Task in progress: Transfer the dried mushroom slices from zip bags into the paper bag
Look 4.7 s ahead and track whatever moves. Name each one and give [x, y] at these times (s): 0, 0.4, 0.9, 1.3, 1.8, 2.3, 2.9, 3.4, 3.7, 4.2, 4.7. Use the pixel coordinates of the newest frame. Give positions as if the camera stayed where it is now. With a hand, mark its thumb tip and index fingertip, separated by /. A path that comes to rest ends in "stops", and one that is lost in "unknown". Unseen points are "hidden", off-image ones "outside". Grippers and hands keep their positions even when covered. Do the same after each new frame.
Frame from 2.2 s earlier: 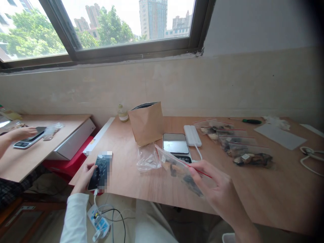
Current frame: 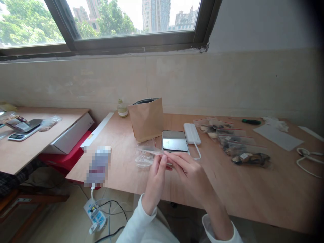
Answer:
clear zip bag with red seal: [158, 158] [150, 151] [158, 143] [156, 138] [143, 143] [143, 145] [143, 147] [143, 145] [144, 145] [144, 144] [146, 144]
dark dried mushroom slices: hidden hidden hidden hidden hidden hidden hidden hidden [149, 143] [149, 142] [154, 91]
left hand: [165, 157]/[169, 157] [158, 154]/[164, 158] [163, 159]/[165, 171] [145, 145]/[154, 142] [138, 144]/[144, 140] [141, 146]/[145, 142] [140, 146]/[145, 142] stops
right hand: [171, 163]/[163, 154] [162, 158]/[159, 159] [176, 136]/[177, 140] [171, 126]/[170, 130] [152, 136]/[146, 137] [149, 149]/[138, 141] [143, 153]/[140, 148] [148, 150]/[141, 144] [150, 149]/[144, 144] [150, 147]/[146, 145] [153, 94]/[149, 87]

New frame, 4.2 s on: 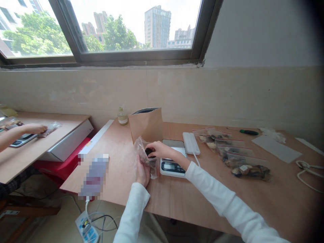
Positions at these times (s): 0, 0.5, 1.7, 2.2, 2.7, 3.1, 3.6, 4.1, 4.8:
dark dried mushroom slices: [149, 151] [155, 102] hidden hidden hidden hidden hidden hidden hidden
brown dried mushroom slices: hidden hidden hidden hidden hidden hidden [152, 156] [152, 138] [155, 107]
right hand: [150, 157]/[146, 155] [154, 104]/[150, 99] [155, 105]/[146, 105] [151, 156]/[149, 157] [155, 168]/[149, 162] [153, 170]/[150, 163] [152, 162]/[148, 160] [151, 141]/[149, 135] [153, 110]/[150, 106]

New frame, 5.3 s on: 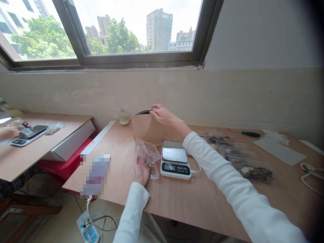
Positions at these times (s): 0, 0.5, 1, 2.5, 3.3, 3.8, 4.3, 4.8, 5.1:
clear zip bag with red seal: [147, 153] [146, 155] [145, 156] [145, 158] [147, 153] [147, 152] [147, 153] [167, 153] [174, 161]
left hand: [140, 155]/[145, 148] [140, 154]/[144, 148] [140, 155]/[145, 149] [141, 155]/[146, 149] [139, 153]/[143, 148] [141, 153]/[145, 148] [143, 153]/[145, 147] [160, 152]/[157, 146] [171, 167]/[168, 158]
right hand: [151, 113]/[150, 114] [151, 150]/[148, 153] unknown

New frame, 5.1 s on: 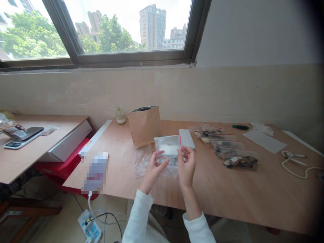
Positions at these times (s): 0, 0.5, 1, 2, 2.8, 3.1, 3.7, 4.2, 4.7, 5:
clear zip bag with red seal: [168, 151] [163, 158] [151, 161] [151, 161] [151, 161] [151, 161] [151, 161] [151, 161] hidden hidden
clear zip bag with red seal: [240, 161] [240, 161] [246, 161] [245, 171] [171, 152] [167, 158] [161, 160] [176, 165] [155, 146] [145, 151]
left hand: [166, 160]/[164, 152] [156, 160]/[149, 152] [139, 161]/[130, 154] [167, 163]/[171, 157] [176, 167]/[170, 162] [167, 165]/[168, 167] [166, 166]/[167, 173] [159, 167]/[157, 180] [139, 150]/[149, 144] [138, 149]/[145, 146]
right hand: [181, 149]/[182, 147] [169, 160]/[167, 160] [222, 163]/[225, 158] [249, 169]/[252, 169] [172, 162]/[171, 159] [173, 165]/[167, 164] [168, 164]/[163, 165] [188, 154]/[184, 153] [167, 136]/[162, 136] [151, 144]/[146, 143]

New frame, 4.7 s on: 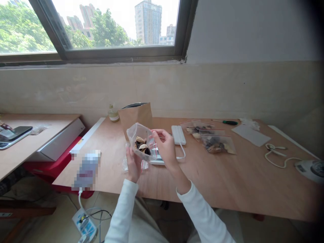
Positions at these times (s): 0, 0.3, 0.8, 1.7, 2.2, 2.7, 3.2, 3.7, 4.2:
clear zip bag with red seal: [142, 142] [135, 148] [132, 148] [136, 147] stops
brown dried mushroom slices: hidden hidden hidden [137, 149] [140, 143] [137, 128] [137, 97] [132, 107] hidden
right hand: [155, 132]/[151, 133] [139, 141]/[134, 140] [134, 153]/[132, 149] [135, 155]/[131, 151] [135, 147]/[132, 143] [137, 127]/[136, 124] [129, 97]/[131, 91] [131, 109]/[126, 106] [131, 109]/[128, 107]

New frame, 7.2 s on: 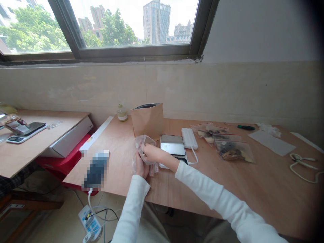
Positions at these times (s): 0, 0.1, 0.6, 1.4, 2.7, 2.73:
pale and dark dried mushroom slices: [146, 150] [146, 149] [147, 144] [145, 100] [148, 101] [147, 101]
right hand: [146, 156]/[142, 152] [145, 155]/[142, 152] [146, 144]/[141, 142] [146, 101]/[140, 97] [148, 101]/[146, 97] [147, 101]/[146, 98]

